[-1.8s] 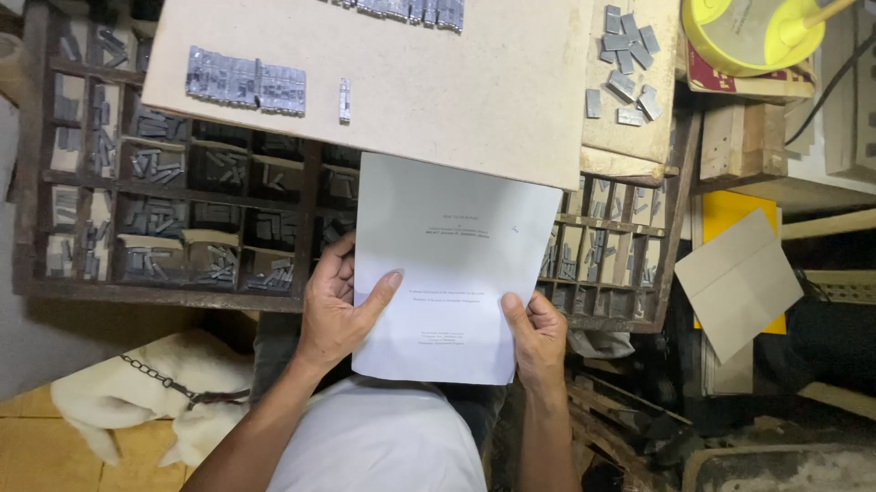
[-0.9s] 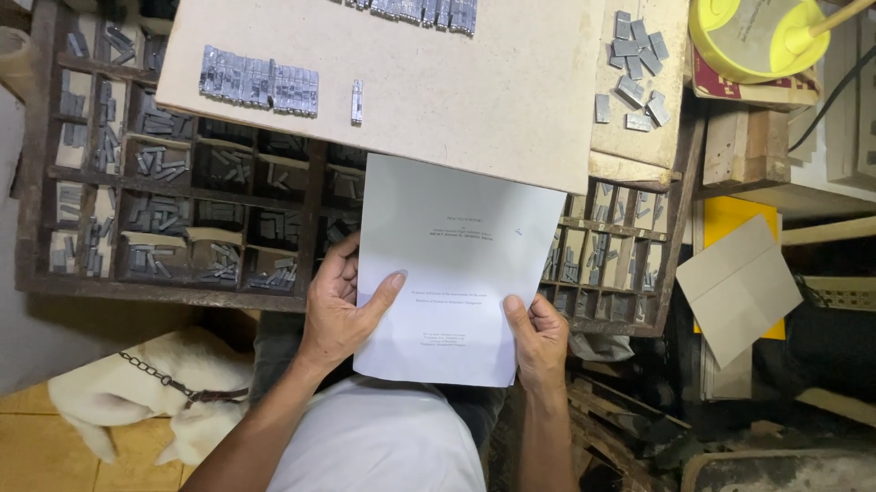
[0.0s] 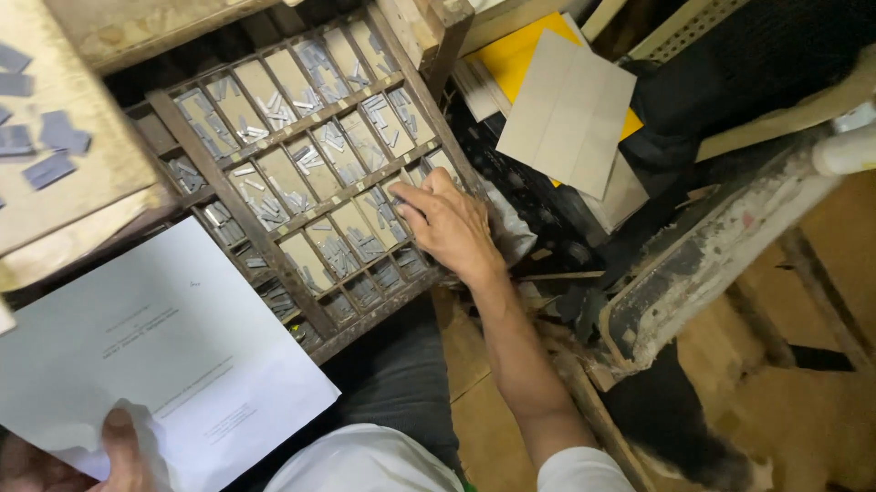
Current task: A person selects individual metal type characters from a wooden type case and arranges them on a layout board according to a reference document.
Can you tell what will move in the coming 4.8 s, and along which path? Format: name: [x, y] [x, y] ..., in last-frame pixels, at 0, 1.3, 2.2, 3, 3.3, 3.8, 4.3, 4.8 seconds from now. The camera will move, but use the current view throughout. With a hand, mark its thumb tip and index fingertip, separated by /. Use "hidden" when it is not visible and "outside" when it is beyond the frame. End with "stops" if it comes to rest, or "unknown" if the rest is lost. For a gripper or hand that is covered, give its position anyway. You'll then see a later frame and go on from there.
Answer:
printed white reference paper: [157, 366] [282, 281] hidden hidden [234, 285] [136, 370] [118, 373] [118, 373]
dark wooden type case: [253, 219] [77, 407] hidden hidden hidden hidden hidden hidden
left hand: [126, 405]/[67, 381] outside outside outside/[69, 481] [162, 457]/[154, 443] outside outside [178, 448]/[170, 429]
right hand: [400, 210]/[393, 186] [443, 241]/[436, 231] [390, 78]/[387, 84] [282, 184]/[292, 189] [342, 303]/[339, 293] [310, 345]/[313, 313] [348, 353]/[349, 329] [231, 427]/[218, 413]

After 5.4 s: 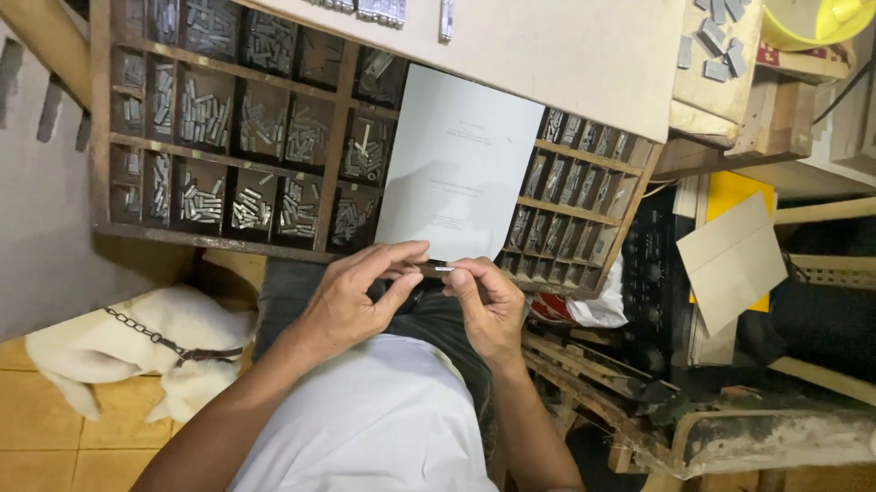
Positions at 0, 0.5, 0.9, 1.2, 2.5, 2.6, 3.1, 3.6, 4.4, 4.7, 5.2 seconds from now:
printed white reference paper: [458, 167] [458, 167] [447, 184] stops
small bunch of metal type: [422, 265] [428, 276] [399, 249] hidden [499, 264] [503, 275] hidden hidden hidden hidden hidden
left hand: [417, 274]/[429, 244] [410, 292]/[426, 272] [385, 260]/[403, 245] [420, 266]/[443, 256] [480, 272]/[508, 263] [483, 280]/[518, 269] [451, 307]/[475, 300] [448, 297]/[465, 285] [451, 281]/[465, 271] [455, 281]/[467, 268] [477, 265]/[488, 254]
right hand: [455, 270]/[446, 265] [436, 278]/[428, 284] [435, 209]/[470, 175] [518, 159]/[526, 129] [504, 272]/[505, 262] [497, 280]/[499, 269] [590, 206]/[593, 180] [603, 195]/[600, 194] [603, 199]/[605, 197] [605, 200]/[606, 193] [608, 219]/[614, 207]

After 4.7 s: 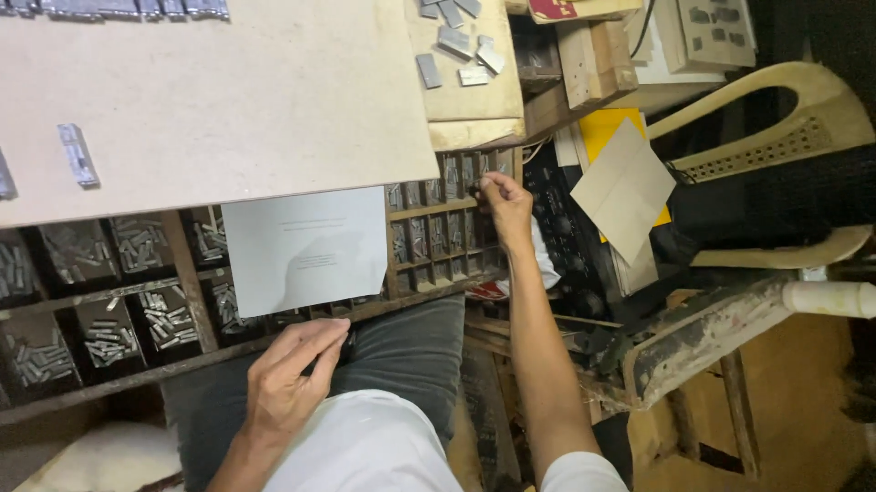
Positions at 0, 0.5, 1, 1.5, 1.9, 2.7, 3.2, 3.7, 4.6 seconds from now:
beige layout board with rows of type: [212, 96] [212, 96] [212, 96] [212, 96] [212, 96] outside outside outside outside
cardboard sheet with metal spacers: [465, 61] [465, 61] [465, 61] [465, 61] [465, 61] outside outside outside [450, 12]
small bunch of metal type: hidden hidden [414, 279] [407, 294] [300, 270] outside outside outside [361, 305]
left hand: [342, 339]/[347, 323] [353, 318]/[355, 307] [405, 292]/[415, 273] [394, 305]/[404, 285] [382, 338]/[392, 315] unknown
right hand: [484, 182]/[483, 175] [480, 210]/[482, 195] [441, 273]/[452, 249] [436, 283]/[428, 279] [398, 306]/[383, 311] [363, 182]/[453, 78] [367, 154]/[462, 66] [438, 70]/outside [476, 201]/[471, 197]

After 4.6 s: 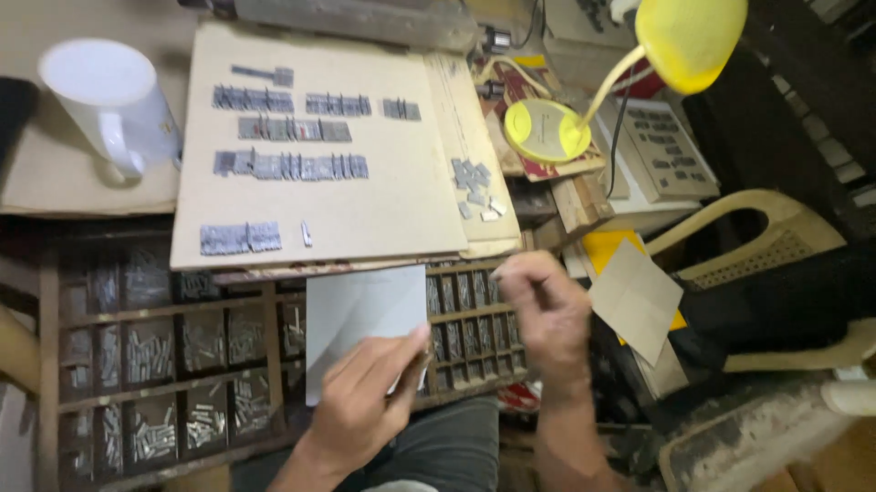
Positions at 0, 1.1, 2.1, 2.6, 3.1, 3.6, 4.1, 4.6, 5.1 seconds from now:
beige layout board with rows of type: [322, 150] [322, 150] [323, 153] [329, 126] [328, 117] [334, 159] [334, 159] hidden hidden
cardboard sheet with metal spacers: [472, 164] [472, 164] [473, 168] [471, 144] [458, 102] [432, 178] [432, 178] hidden hidden
small bunch of metal type: [426, 350] hidden hidden hidden [311, 261] [346, 354] [374, 375] [385, 383] [382, 398]
left hand: [422, 368]/[419, 329] [408, 439]/[420, 405] [230, 253]/[240, 295] [349, 173]/[350, 172] [311, 259]/[301, 254] [350, 360]/[333, 331] [375, 377]/[367, 349] [387, 388]/[384, 364] [380, 404]/[383, 396]
right hand: [497, 282]/[494, 280] [413, 377]/[410, 364] [545, 206]/[521, 178] [521, 175]/[502, 155] [466, 161]/[462, 115] [527, 156]/[518, 141] [436, 381]/[429, 372] [437, 397]/[428, 390] [495, 353]/[493, 343]

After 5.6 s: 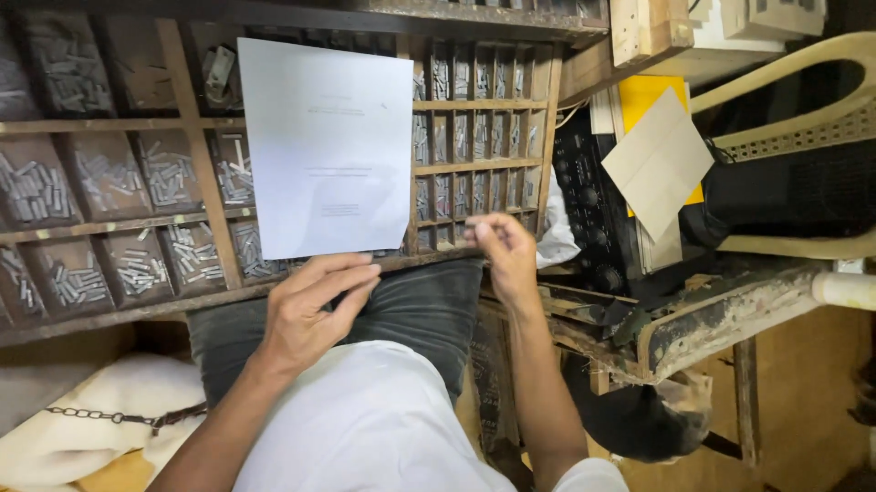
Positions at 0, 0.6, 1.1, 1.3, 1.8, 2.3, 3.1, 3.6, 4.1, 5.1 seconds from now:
small bunch of metal type: [375, 275] [389, 273] [400, 271] [393, 275] [391, 279] [419, 282] [374, 278] [372, 288] [372, 289] [386, 285]
left hand: [371, 277]/[379, 272] [423, 281]/[447, 272] [401, 277]/[404, 258] [398, 278]/[391, 251] [395, 281]/[394, 262] [405, 289]/[417, 282] [375, 282]/[375, 266] [377, 293]/[367, 262] [377, 291]/[368, 262] [382, 285]/[393, 282]
right hand: [479, 223]/[478, 219] [449, 270]/[445, 270] [498, 202]/[501, 188] [496, 197]/[499, 193] [465, 240]/[467, 227] [446, 271]/[444, 265] [533, 143]/[538, 139] [535, 143]/[537, 141] [536, 140]/[541, 133] [456, 251]/[454, 239]

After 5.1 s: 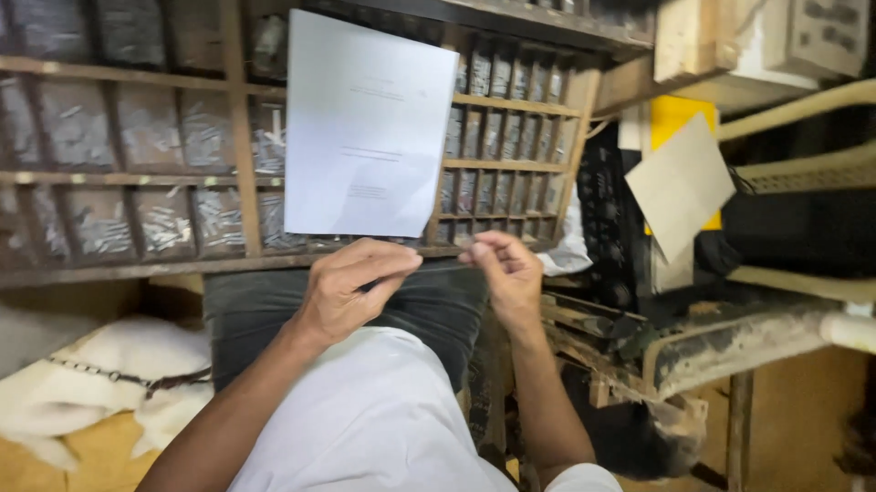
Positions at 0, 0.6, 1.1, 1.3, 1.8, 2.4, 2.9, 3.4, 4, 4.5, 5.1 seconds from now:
small bunch of metal type: [415, 265] [434, 270] [436, 273] [431, 273] [429, 277] [426, 277] [413, 271] [425, 280] [415, 182] outside outside
left hand: [410, 266]/[423, 263] [429, 272]/[443, 258] [430, 277]/[443, 261] [433, 276]/[435, 255] [425, 278]/[435, 257] [421, 276]/[432, 255] [414, 272]/[421, 255] [420, 279]/[432, 265] [382, 259]/[364, 189] [286, 248]/[273, 207] [278, 237]/[275, 209]
right hand: [480, 244]/[479, 232] [467, 265]/[467, 259] [451, 273]/[452, 261] [453, 275]/[450, 262] [440, 276]/[443, 265] [437, 277]/[438, 266] [460, 279]/[459, 274] [438, 280]/[436, 274] [420, 193]/[416, 194] outside outside

